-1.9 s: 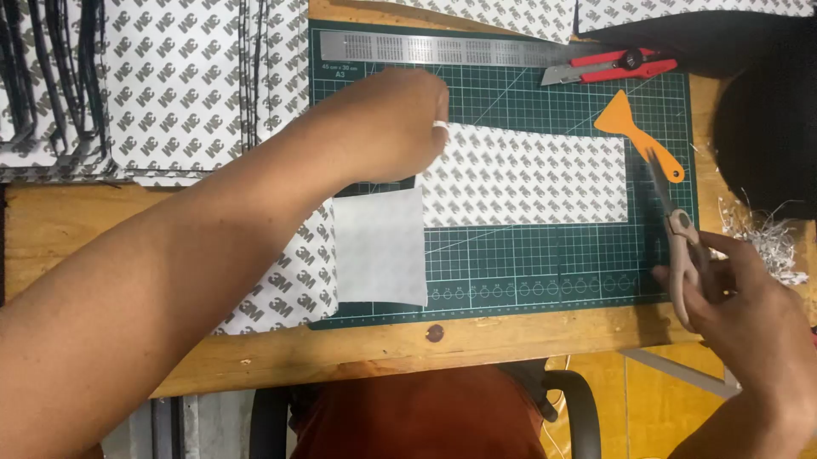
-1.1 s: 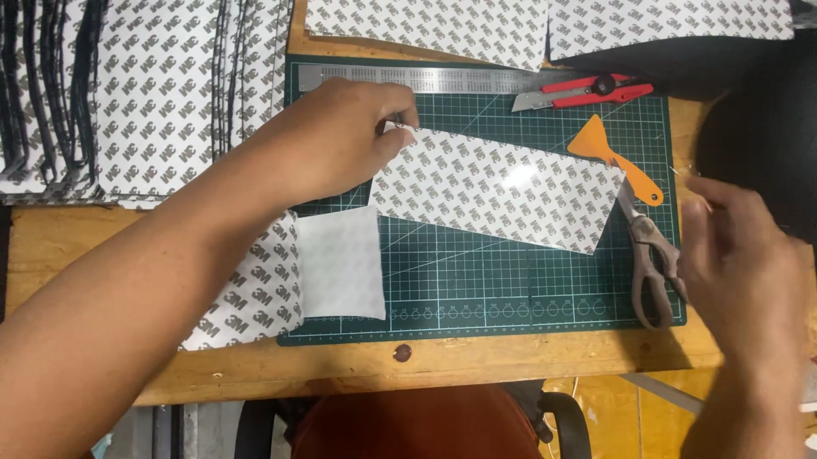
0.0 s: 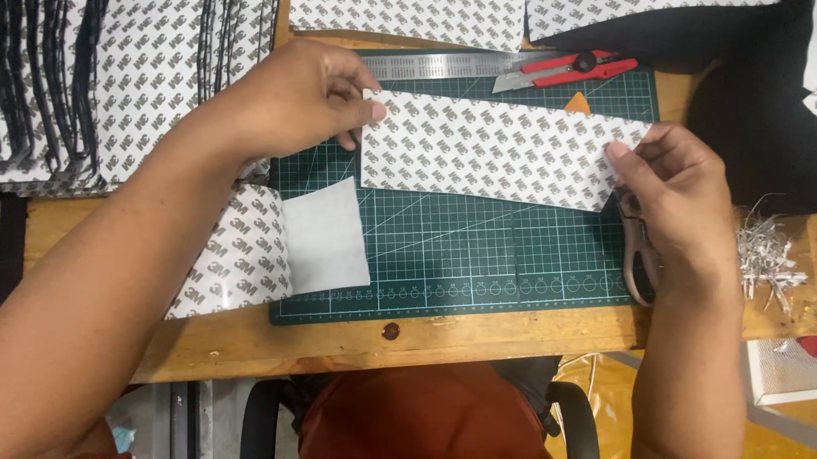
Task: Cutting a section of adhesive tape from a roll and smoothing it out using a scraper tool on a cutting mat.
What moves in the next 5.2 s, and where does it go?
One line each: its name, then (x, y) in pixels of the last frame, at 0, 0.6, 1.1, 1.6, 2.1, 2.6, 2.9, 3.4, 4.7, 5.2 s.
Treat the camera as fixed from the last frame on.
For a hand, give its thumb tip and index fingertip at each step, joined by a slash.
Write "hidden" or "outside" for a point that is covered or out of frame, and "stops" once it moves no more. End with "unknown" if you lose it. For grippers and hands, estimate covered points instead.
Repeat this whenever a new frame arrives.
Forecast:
3M tape-backed sheet: (498, 149) (504, 147) (480, 154) (479, 160) (486, 149) (446, 11) (438, 3) (425, 6) (405, 24) (405, 24)
roll of 3M tape: (240, 258) (240, 258) (240, 258) (240, 258) (240, 258) (240, 258) (240, 258) (240, 258) (240, 258) (216, 226)
left hand: (384, 112)/(380, 106) (385, 139)/(383, 98) (351, 130)/(361, 78) (372, 117)/(363, 99) (369, 92)/(362, 87) outside/(295, 26) outside/(307, 35) outside/(331, 20) (386, 55)/(366, 58) (289, 299)/(274, 265)
right hand: (616, 146)/(637, 149) (626, 135)/(634, 133) (587, 169)/(606, 163) (586, 169)/(590, 153) (592, 154)/(606, 142) outside outside (441, 35)/outside (367, 243)/(372, 249) (377, 243)/(380, 255)

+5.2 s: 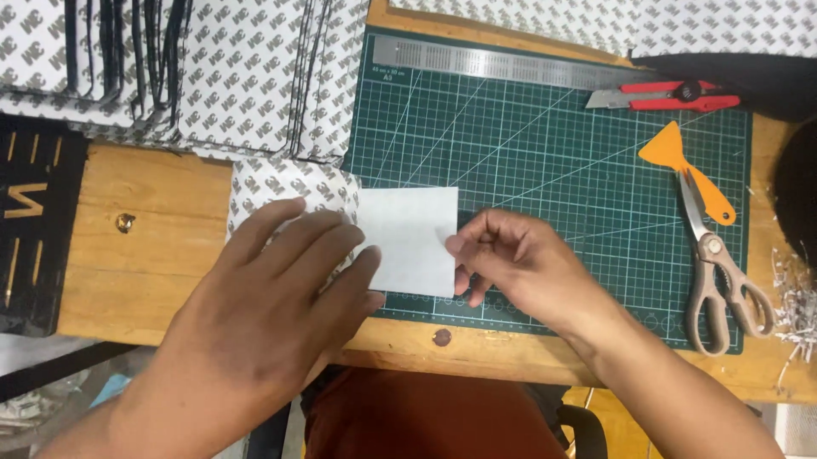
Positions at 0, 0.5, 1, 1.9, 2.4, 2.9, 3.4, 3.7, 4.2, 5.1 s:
roll of 3M tape: (294, 204) (252, 227) (242, 228) (217, 233) (247, 233) (255, 231) (262, 225) (260, 227) (263, 227) (267, 224)
left hand: (378, 299)/(369, 261) (299, 279)/(244, 211) (250, 266)/(219, 227) (190, 258)/(129, 222) (181, 272)/(179, 227) (228, 283)/(187, 224) (214, 280)/(191, 220) (216, 283)/(193, 221) (303, 291)/(217, 216) (295, 284)/(213, 217)
right hand: (450, 247)/(449, 260) (479, 260)/(476, 275) (531, 263)/(531, 280) (618, 275)/(622, 281) (671, 288)/(676, 287) (687, 278)/(690, 278) (682, 274)/(682, 285) (672, 272)/(676, 285) (682, 278)/(701, 280) (711, 269)/(724, 253)

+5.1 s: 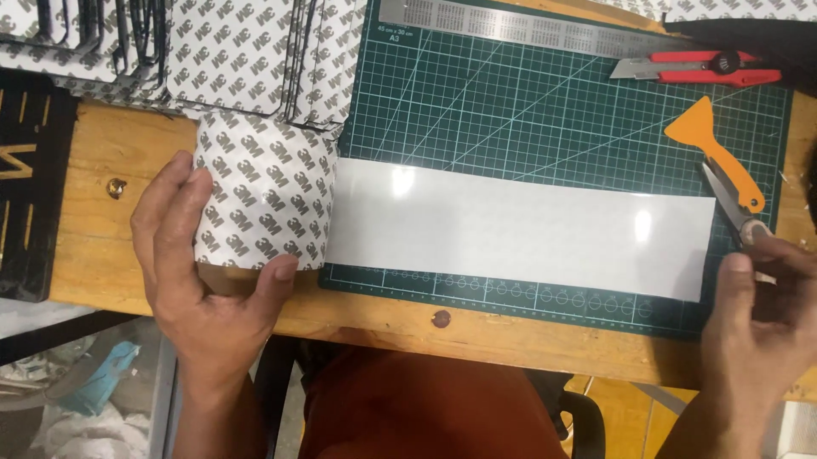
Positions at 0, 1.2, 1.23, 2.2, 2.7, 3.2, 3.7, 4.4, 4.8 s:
roll of 3M tape: (266, 193) (276, 198) (277, 198) (259, 196) (262, 196) (264, 196) (279, 198) (302, 207) (296, 202)
left hand: (290, 255)/(202, 179) (307, 259)/(218, 183) (307, 260)/(219, 183) (248, 256)/(180, 176) (256, 253)/(188, 177) (266, 252)/(193, 177) (281, 272)/(213, 179) (307, 273)/(238, 188) (282, 280)/(201, 205)
right hand: (740, 256)/(756, 240) (708, 268)/(722, 260) (709, 268)/(722, 260) (713, 273)/(730, 264) (716, 274)/(734, 262) (756, 277)/(761, 257) (776, 274)/(775, 270) (812, 273)/(813, 273) outside

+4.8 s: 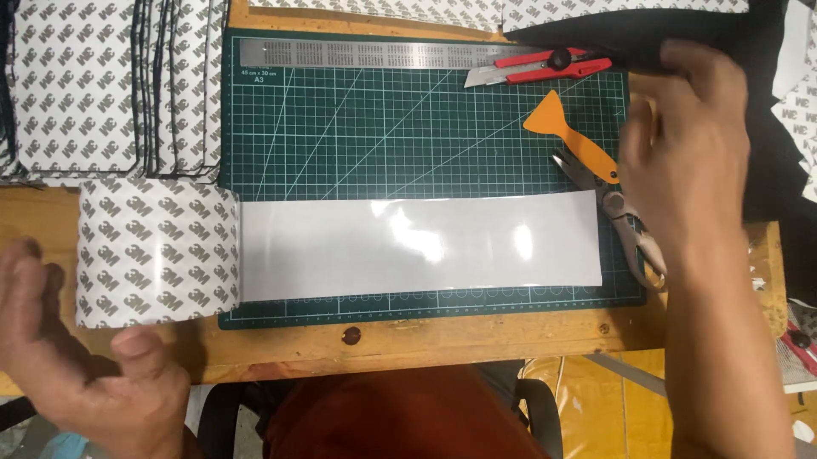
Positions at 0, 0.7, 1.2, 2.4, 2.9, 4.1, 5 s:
3M tape-backed sheet: (606, 8) (582, 4) (465, 201) (487, 302) (469, 236) (434, 233) (433, 240)
left hand: (124, 330)/(22, 271) (257, 392)/(249, 345) (283, 304)/(346, 212) (339, 333)/(326, 276) (325, 279)/(303, 264) (320, 254)/(292, 264) (355, 249)/(337, 279)
right hand: (650, 103)/(633, 91) (670, 4)/outside (460, 316)/(495, 259) (644, 259)/(663, 248) (630, 214)/(648, 197) (610, 256)/(617, 243) (602, 267)/(585, 263)

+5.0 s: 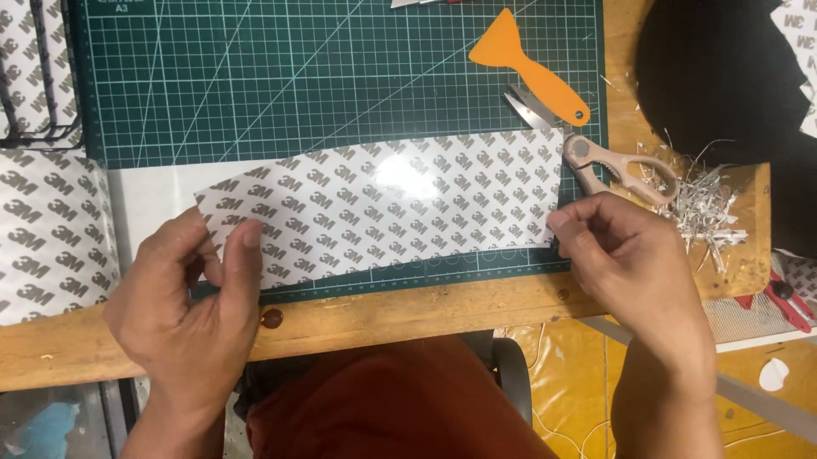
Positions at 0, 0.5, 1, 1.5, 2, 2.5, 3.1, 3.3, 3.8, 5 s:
left hand: (252, 227)/(238, 262) (258, 213)/(248, 223) (265, 217)/(236, 217) (266, 215)/(239, 217) (277, 220)/(241, 228) (277, 222)/(243, 230) (278, 220)/(244, 230) (275, 220)/(241, 230) (277, 221)/(243, 229) (280, 220)/(248, 225)
right hand: (566, 229)/(548, 225) (563, 232)/(547, 226) (552, 232)/(544, 232) stops

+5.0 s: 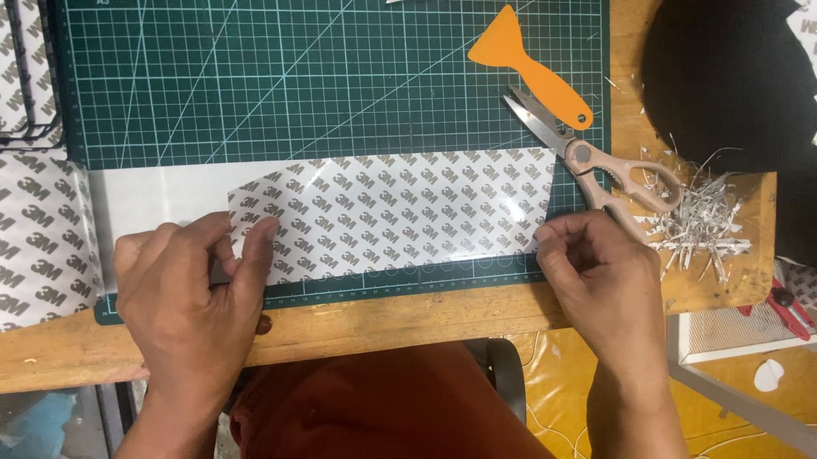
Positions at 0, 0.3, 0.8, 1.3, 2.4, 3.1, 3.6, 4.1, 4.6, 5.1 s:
3M tape-backed sheet: (392, 213) (393, 212) (395, 211) (397, 211) (407, 208) (412, 206) (412, 205) (411, 207) (403, 208) (396, 210)
left hand: (268, 223)/(235, 229) (272, 222)/(235, 227) (272, 218)/(236, 224) (274, 217)/(235, 222) (277, 214)/(248, 229) (279, 209)/(249, 233) (282, 209)/(250, 245) (284, 205)/(249, 250) (290, 208)/(248, 218) (285, 204)/(271, 220)
right hand: (544, 239)/(546, 240) (546, 240)/(547, 242) (545, 239)/(548, 240) (548, 241)/(548, 242) (549, 234)/(554, 235) (552, 231)/(557, 232) (551, 232)/(558, 233) (551, 233)/(558, 232) (552, 235)/(565, 238) (490, 246)/(489, 196)

